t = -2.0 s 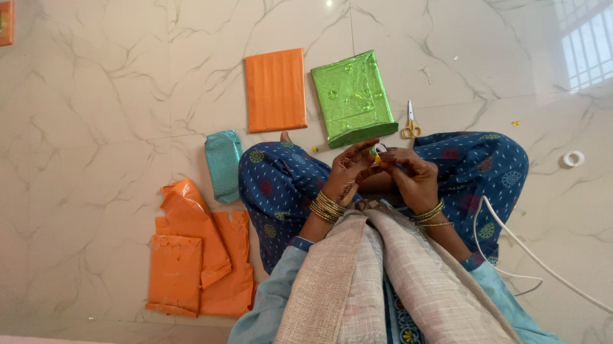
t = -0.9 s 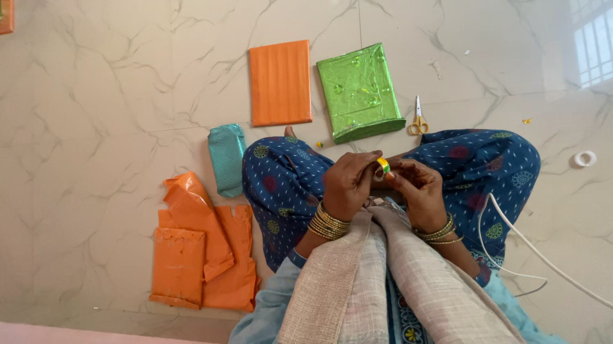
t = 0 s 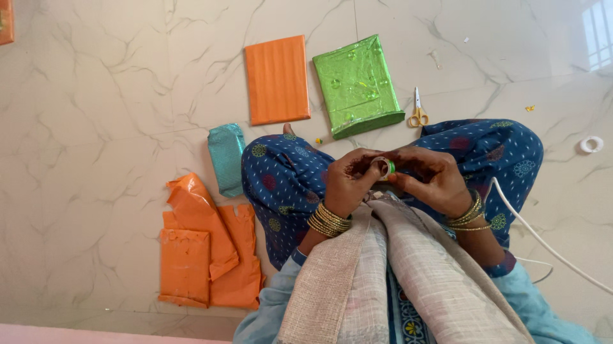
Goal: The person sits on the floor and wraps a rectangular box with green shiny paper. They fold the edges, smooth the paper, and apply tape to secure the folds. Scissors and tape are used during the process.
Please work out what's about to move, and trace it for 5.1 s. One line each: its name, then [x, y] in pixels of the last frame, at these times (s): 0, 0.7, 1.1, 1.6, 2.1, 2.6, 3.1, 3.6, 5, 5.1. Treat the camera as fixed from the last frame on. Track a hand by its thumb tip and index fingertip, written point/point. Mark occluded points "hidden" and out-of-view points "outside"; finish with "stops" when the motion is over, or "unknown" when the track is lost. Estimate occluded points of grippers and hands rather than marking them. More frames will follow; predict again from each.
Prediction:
green and yellow tape roll: [384, 168] [390, 174] [397, 178] [393, 163] [398, 161] [393, 168] [395, 181] [400, 179] [393, 175] [397, 180]
left hand: [378, 166]/[381, 158] [387, 172]/[391, 164] [392, 175]/[399, 169] [379, 159]/[385, 156] [394, 178]/[384, 141] [391, 184]/[394, 151] [396, 197]/[401, 171] [403, 195]/[403, 161] [390, 182]/[394, 162] [390, 188]/[397, 168]
right hand: [396, 178]/[392, 158] [408, 181]/[402, 167] [415, 173]/[409, 167] [411, 168]/[405, 152] [410, 165]/[400, 155] [408, 178]/[405, 154] [414, 177]/[410, 171] [418, 170]/[410, 163] [409, 182]/[404, 167] [412, 176]/[405, 170]

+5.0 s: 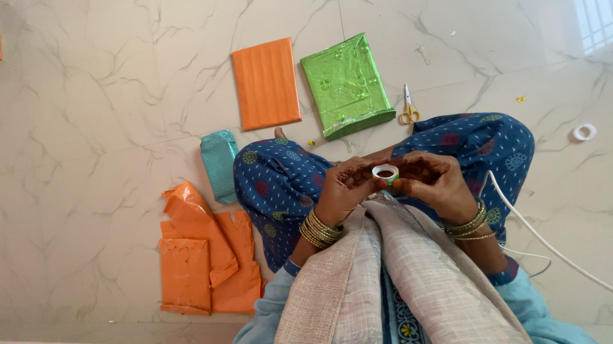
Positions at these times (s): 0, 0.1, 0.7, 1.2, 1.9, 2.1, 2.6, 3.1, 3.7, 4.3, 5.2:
green and yellow tape roll: [385, 175] [389, 180] [390, 181] [400, 169] [397, 171] [397, 167] [387, 167] [387, 165] [390, 173] stops
left hand: [382, 183]/[385, 162] [382, 189]/[389, 168] [379, 182]/[391, 167] [377, 176]/[378, 164] [386, 185]/[388, 171] [386, 181]/[389, 166] [373, 168]/[384, 152] [373, 167]/[384, 151] [377, 173]/[378, 165] [380, 179]/[382, 156] [382, 181]/[379, 166]
right hand: [402, 181]/[396, 166] [405, 175]/[397, 169] [408, 179]/[400, 174] [407, 167]/[402, 156] [411, 160]/[418, 160] [416, 156]/[414, 158] [394, 183]/[398, 157] [393, 181]/[403, 175] [412, 174]/[405, 164] [404, 181]/[395, 173] [401, 173]/[394, 155]

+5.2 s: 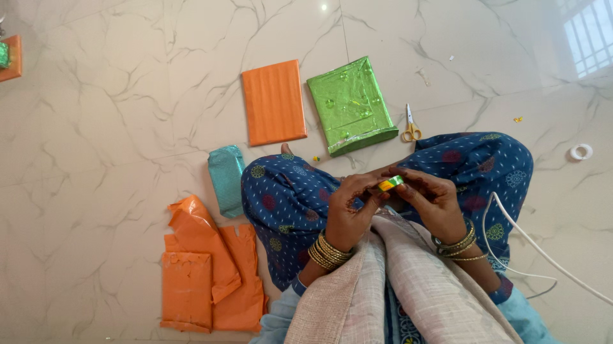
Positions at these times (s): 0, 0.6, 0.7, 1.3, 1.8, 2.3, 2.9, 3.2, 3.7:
green and yellow tape roll: [391, 183] [385, 188] [385, 188] [384, 187] [382, 190] [381, 192] [381, 189] [380, 190] [323, 170]
left hand: [382, 195]/[380, 180] [389, 202]/[382, 189] [388, 202]/[381, 187] [380, 197]/[377, 187] [384, 204]/[381, 191] [386, 204]/[379, 193] [373, 202]/[377, 188] [371, 203]/[376, 190] [324, 177]/[324, 170]
right hand: [400, 188]/[394, 170] [398, 186]/[388, 176] [399, 185]/[386, 176] [398, 183]/[387, 173] [394, 187]/[383, 177] [393, 184]/[381, 181] [396, 180]/[385, 181] [397, 186]/[386, 180] [435, 113]/[432, 109]

